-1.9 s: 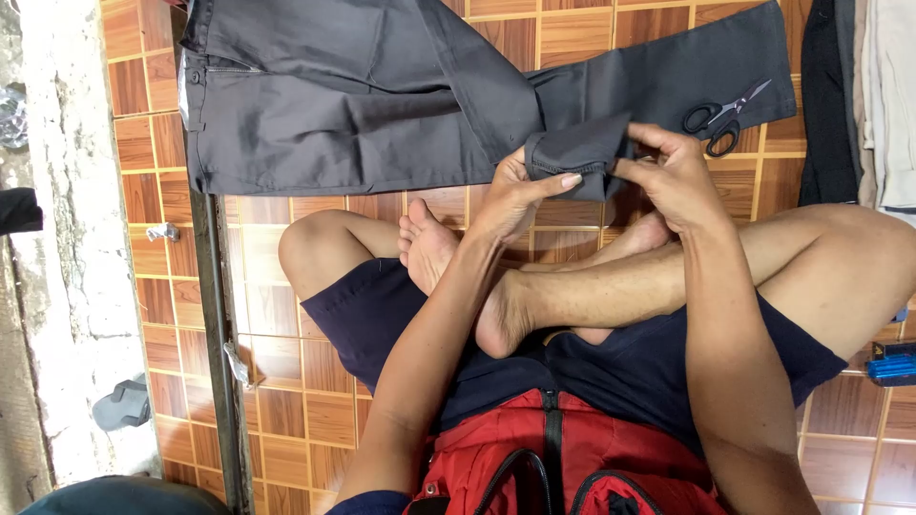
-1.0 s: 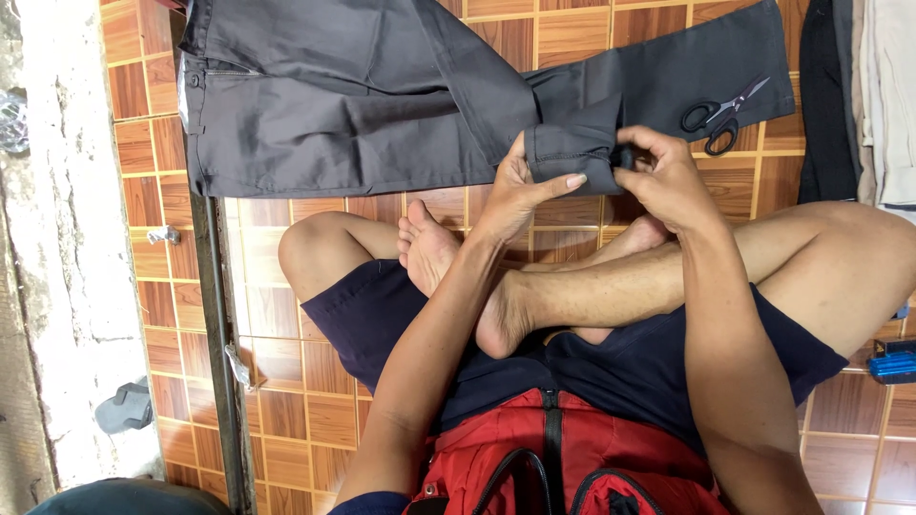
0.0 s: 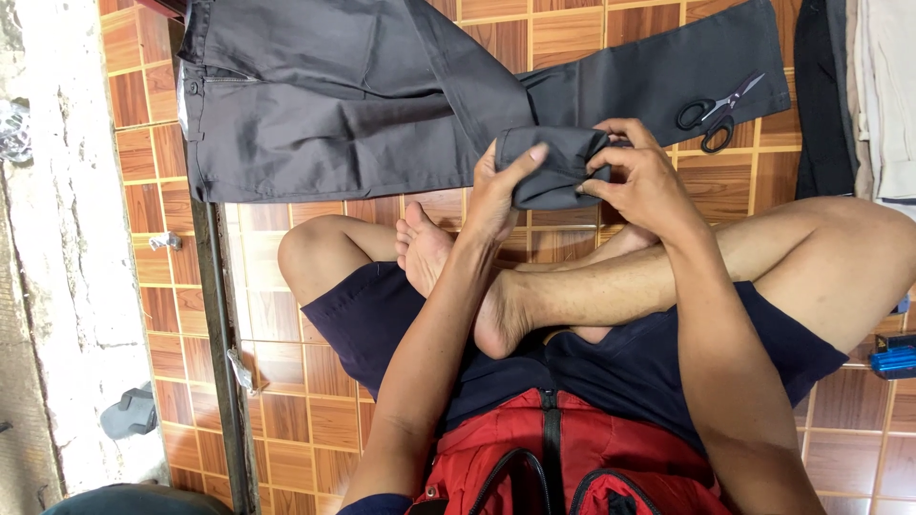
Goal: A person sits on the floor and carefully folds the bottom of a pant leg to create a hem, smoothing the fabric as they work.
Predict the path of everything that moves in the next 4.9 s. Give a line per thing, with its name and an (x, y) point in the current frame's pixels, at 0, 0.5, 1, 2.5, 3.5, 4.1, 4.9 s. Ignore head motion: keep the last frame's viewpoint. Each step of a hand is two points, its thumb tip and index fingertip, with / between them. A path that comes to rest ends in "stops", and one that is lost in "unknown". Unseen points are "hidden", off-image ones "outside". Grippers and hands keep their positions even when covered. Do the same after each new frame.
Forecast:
left hand: (542, 151)/(530, 139) (579, 183)/(580, 156) (579, 183)/(590, 174) (515, 164)/(524, 147) (535, 191)/(554, 122) (575, 192)/(558, 179) (557, 161)/(562, 167)
right hand: (585, 189)/(587, 172) (614, 151)/(609, 125) (618, 150)/(624, 115) (560, 181)/(554, 151) (618, 167)/(610, 150) (587, 192)/(590, 164) (581, 168)/(579, 170)

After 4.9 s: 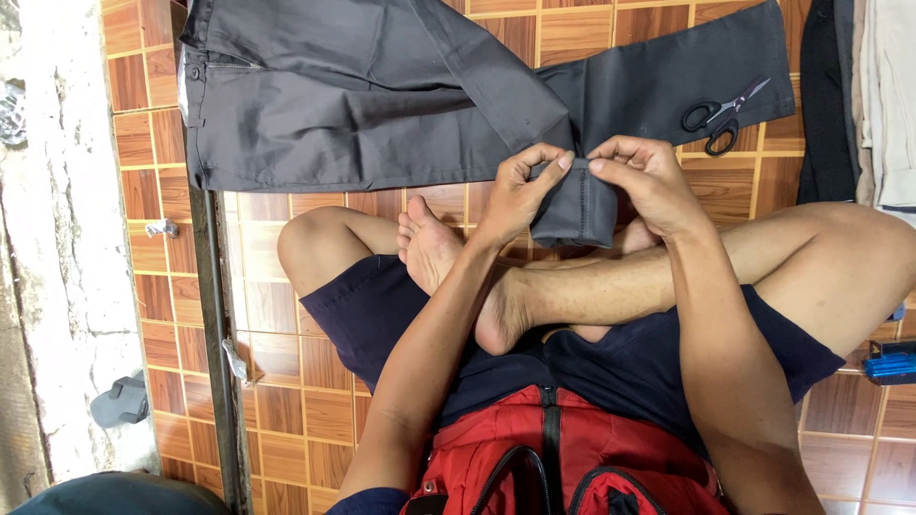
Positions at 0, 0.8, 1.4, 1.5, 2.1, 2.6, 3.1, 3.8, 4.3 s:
left hand: (566, 157)/(571, 164) (592, 196)/(584, 192) (560, 148)/(564, 144) (569, 158)/(569, 145) (564, 154)/(564, 153) (584, 174)/(585, 157) (582, 166)/(587, 156) (592, 183)/(596, 167) (587, 181)/(590, 168)
right hand: (591, 165)/(588, 167) (593, 185)/(588, 153) (607, 168)/(610, 130) (606, 170)/(616, 131) (615, 175)/(602, 185) (631, 173)/(611, 153) (610, 176)/(608, 166) (594, 177)/(597, 158) (600, 161)/(594, 159)

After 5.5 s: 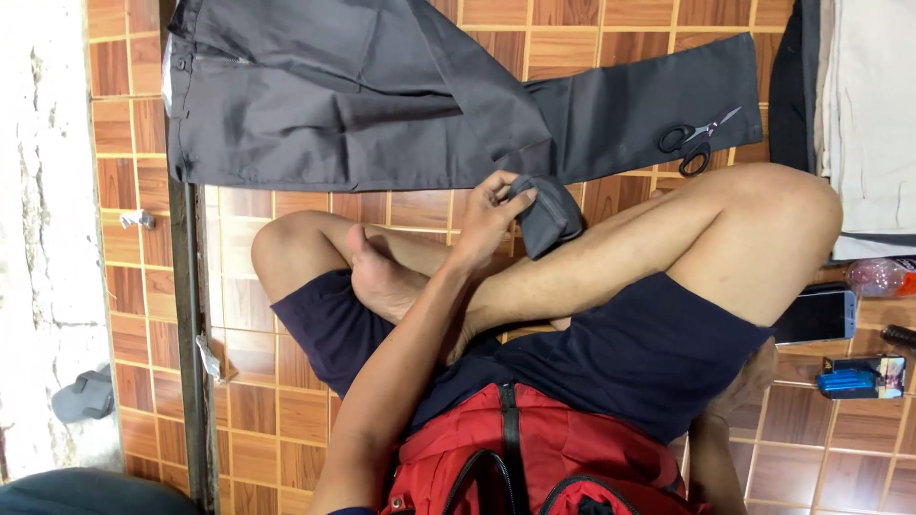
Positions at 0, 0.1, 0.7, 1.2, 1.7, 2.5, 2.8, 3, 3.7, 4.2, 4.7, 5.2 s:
dark gray trousers: (415, 106) (420, 105) (421, 109) (428, 104) (421, 109) (432, 93) (436, 92) (435, 94) stops
left hand: (538, 194)/(531, 186) (535, 193)/(529, 187) (523, 173)/(517, 167) (534, 190)/(533, 163) (541, 184)/(545, 156) (514, 135)/(525, 126) (530, 141)/(534, 124) (507, 160)/(512, 130) (523, 158)/(518, 135) (542, 184)/(538, 148) (557, 189)/(552, 139) (552, 175)/(552, 163)
right hand: (760, 323)/(773, 320) (767, 324)/(779, 323) (840, 332)/(850, 346) (547, 175)/(546, 166) (580, 159)/(567, 139) (623, 113)/(601, 120) (612, 114)/(589, 118) (595, 138)/(581, 145) (562, 154)/(576, 138) (583, 153)/(583, 135) (614, 140)/(613, 117) (584, 153)/(608, 119)

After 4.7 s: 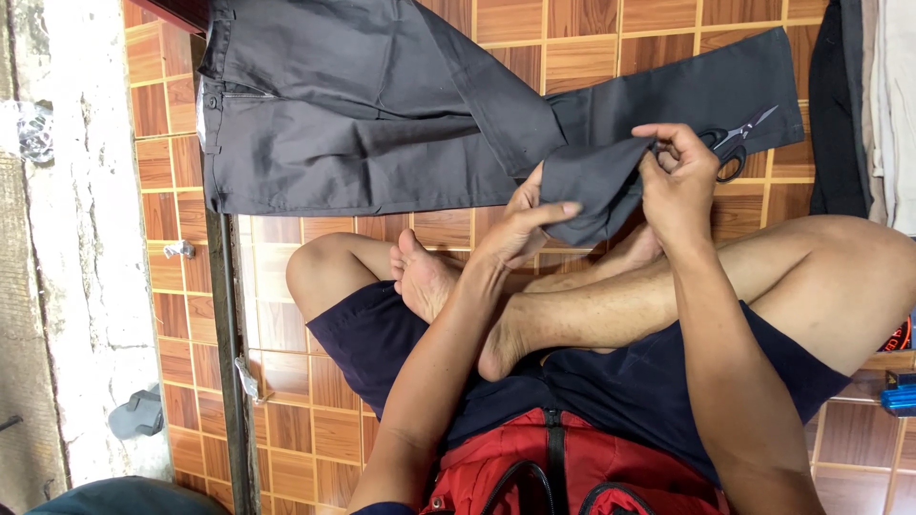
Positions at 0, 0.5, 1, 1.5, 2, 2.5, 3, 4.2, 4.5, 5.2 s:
left hand: (579, 208)/(571, 156) (573, 194)/(572, 181) (557, 184)/(552, 171) (565, 196)/(556, 169) (559, 218)/(548, 188) (569, 213)/(564, 180) (578, 213)/(565, 169) (550, 210)/(512, 136) (616, 228)/(600, 210) (508, 185)/(510, 183)
right hand: (636, 154)/(635, 131) (605, 170)/(629, 134) (625, 177)/(625, 177) (619, 180)/(592, 157) (607, 184)/(596, 146) (620, 189)/(596, 175) (609, 201)/(593, 153) (630, 149)/(633, 126) (604, 156)/(605, 141) (548, 203)/(553, 193)

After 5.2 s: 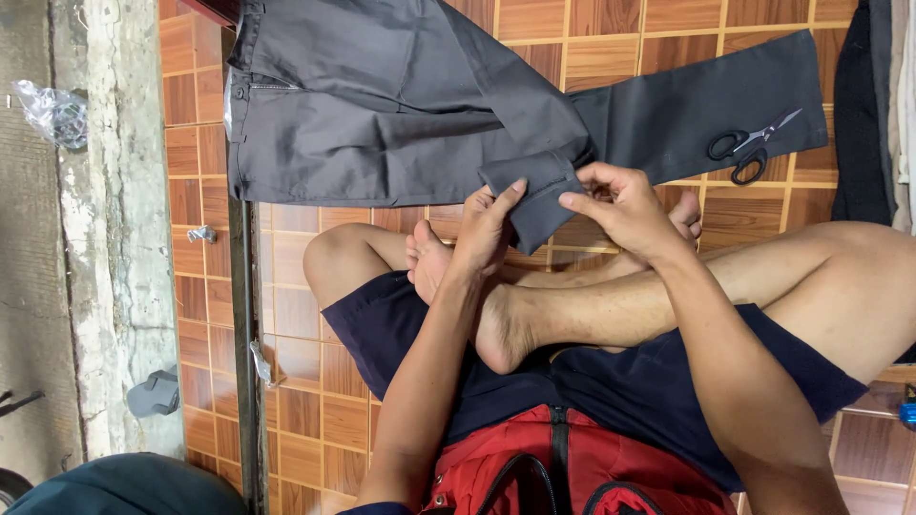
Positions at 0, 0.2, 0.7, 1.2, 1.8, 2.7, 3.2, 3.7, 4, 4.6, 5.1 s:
dark gray trousers: (467, 117) (466, 118) (467, 120) (481, 125) (462, 117) (440, 127) (420, 141) (419, 137) (417, 125) (418, 105) (430, 105)
left hand: (523, 185)/(525, 183) (519, 181)/(521, 180) (504, 180)/(511, 188) (559, 213)/(559, 195) (618, 253)/(623, 212) (571, 215)/(566, 189) (586, 172)/(549, 105) (565, 100)/(572, 110) (558, 165)/(562, 130) (489, 124)/(467, 80) (509, 106)/(498, 102)
right hand: (562, 205)/(567, 194) (567, 200)/(568, 197) (583, 189)/(577, 177) (618, 171)/(618, 153) (631, 144)/(638, 159) (646, 186)/(652, 164) (644, 191)/(631, 178) (739, 172)/(740, 177) (819, 129)/(851, 99) outside (736, 87)/(742, 76)

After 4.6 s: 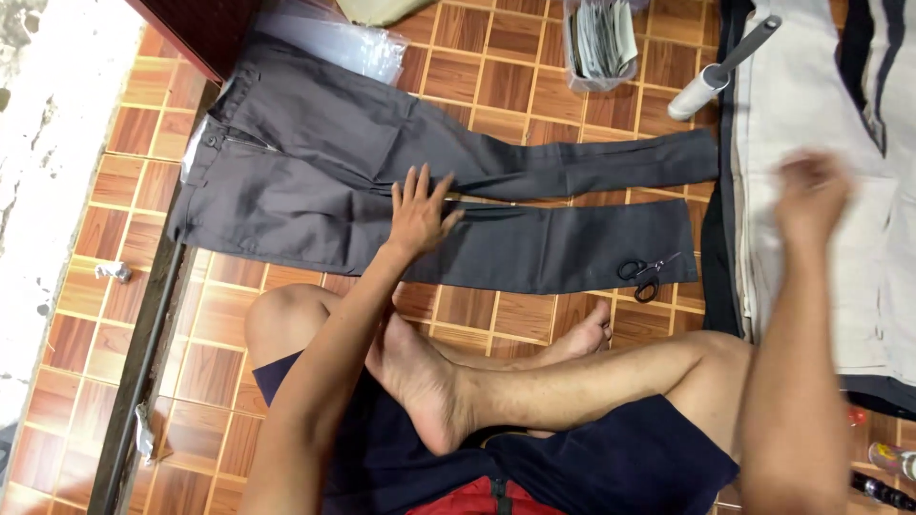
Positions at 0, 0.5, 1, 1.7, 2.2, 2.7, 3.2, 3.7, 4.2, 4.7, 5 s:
dark gray trousers: (401, 183) (410, 186) (405, 178) (378, 168) (395, 172) (413, 189) (407, 195) (402, 204) (380, 225) (352, 229) (364, 226)
black-handled scissors: (647, 273) (647, 273) (647, 273) (642, 265) (664, 236) (657, 250) stops
left hand: (460, 213)/(447, 174) (477, 202)/(468, 197) (461, 175)/(425, 124) (562, 261)/(562, 206) (472, 266)/(469, 233) (510, 281)/(506, 258) (529, 324)/(525, 294) (515, 320)/(514, 301) (491, 330)/(488, 299) (430, 368)/(442, 338) (552, 246)/(560, 243)
right hand: (794, 165)/(793, 158) (642, 227)/(645, 221) (661, 172)/(662, 167) (642, 292)/(638, 246) (666, 275)/(643, 236) (566, 262)/(575, 254) (612, 275)/(616, 249) (614, 312)/(617, 296) (613, 245)/(616, 237) (621, 187)/(621, 172) (628, 193)/(616, 184)

